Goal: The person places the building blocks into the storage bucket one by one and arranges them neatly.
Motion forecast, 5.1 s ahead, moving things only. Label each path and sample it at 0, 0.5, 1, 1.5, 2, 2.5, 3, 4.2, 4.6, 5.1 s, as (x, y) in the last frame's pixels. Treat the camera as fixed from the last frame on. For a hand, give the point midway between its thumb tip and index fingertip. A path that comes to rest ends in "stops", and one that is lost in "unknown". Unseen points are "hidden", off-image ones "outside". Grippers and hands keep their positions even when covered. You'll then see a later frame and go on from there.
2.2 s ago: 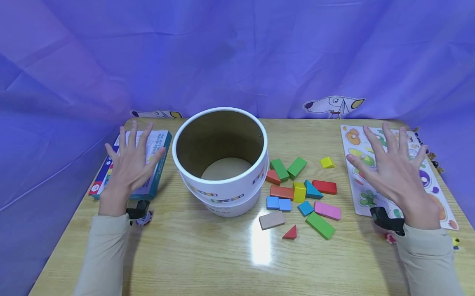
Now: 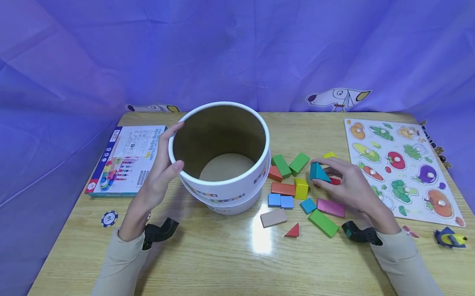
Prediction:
teal triangular block: (318, 173) (317, 162) (274, 129) (228, 143) hidden hidden hidden hidden hidden hidden
red rectangular block: (332, 181) (332, 181) (332, 181) (332, 181) (332, 181) (332, 181) (328, 183) (253, 137) (229, 139) (245, 168)
right hand: (311, 173) (310, 162) (267, 136) (225, 144) (263, 142) (324, 176) (323, 183) (251, 140) (223, 142) (227, 140)

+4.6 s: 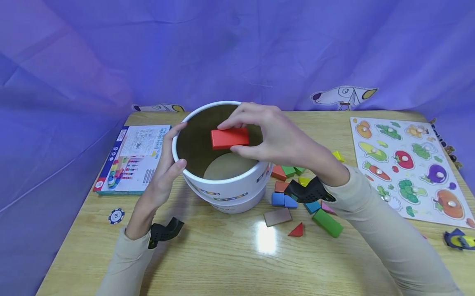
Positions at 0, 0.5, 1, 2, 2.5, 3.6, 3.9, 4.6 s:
red rectangular block: (230, 138) (247, 167) stops
pink rectangular block: (328, 208) (328, 208) (328, 208) (335, 208) (336, 184) (226, 132) (228, 153) hidden
right hand: (225, 141) (229, 139) (291, 159) (327, 208) (330, 185) (221, 136) (222, 138) (250, 155)

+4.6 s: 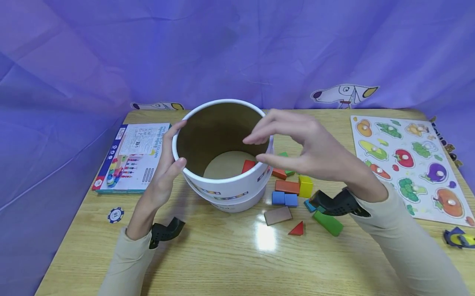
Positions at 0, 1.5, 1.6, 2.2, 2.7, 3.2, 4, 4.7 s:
red triangular block: (298, 229) (296, 229) (296, 226) (278, 136) (239, 132) (234, 134) (226, 167) (226, 167)
right hand: (252, 154) (292, 233) (293, 229) (279, 142) (236, 137) (230, 135) (283, 156) (281, 212)

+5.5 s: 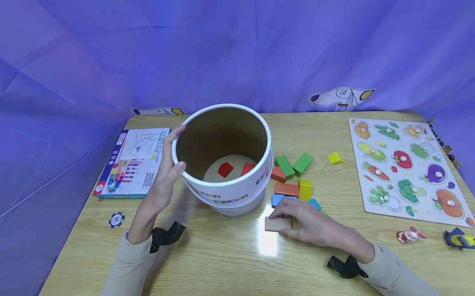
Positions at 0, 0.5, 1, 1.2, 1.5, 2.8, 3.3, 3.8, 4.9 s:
plain wooden rectangular block: (278, 224) (280, 229) (310, 163) (285, 134) (234, 139) hidden hidden hidden hidden
light green flat block: (329, 226) (329, 226) (329, 226) (329, 226) (329, 226) (329, 226) (329, 226) (327, 222) (332, 165)
right hand: (273, 226) (274, 231) (304, 165) (278, 138) (231, 142) (254, 145) (319, 197) (319, 219) (323, 165)

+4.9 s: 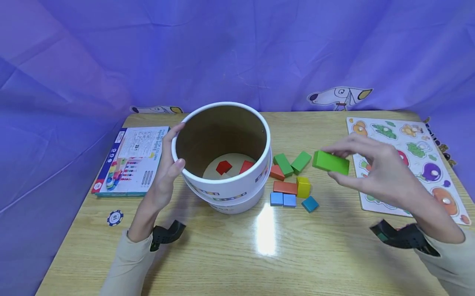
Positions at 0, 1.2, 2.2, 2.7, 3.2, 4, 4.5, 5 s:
light green flat block: (331, 163) (221, 135) hidden hidden hidden hidden hidden hidden
green rectangular block: (301, 162) (301, 162) (301, 162) (303, 163) (304, 165) (309, 165) (313, 119) (235, 130)
right hand: (322, 164) (213, 139) (298, 148) (298, 164) (299, 165) (301, 165) (305, 123) (227, 132)

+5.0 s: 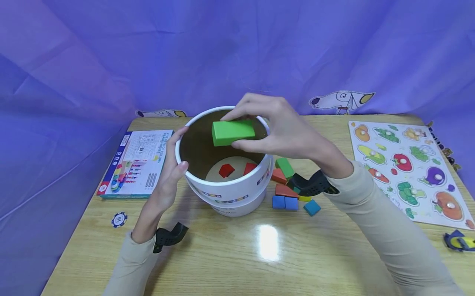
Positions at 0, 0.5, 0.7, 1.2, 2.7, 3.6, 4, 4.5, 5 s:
green rectangular block: (233, 132) (229, 142) (229, 140) (238, 170) stops
green rectangular block: (285, 167) (285, 167) (285, 167) (285, 167) (287, 170) (305, 119) (249, 122) (226, 138) (235, 166)
right hand: (228, 135) (222, 144) (223, 143) (228, 137) (281, 170) (302, 122) (245, 123) (220, 140) (223, 136)

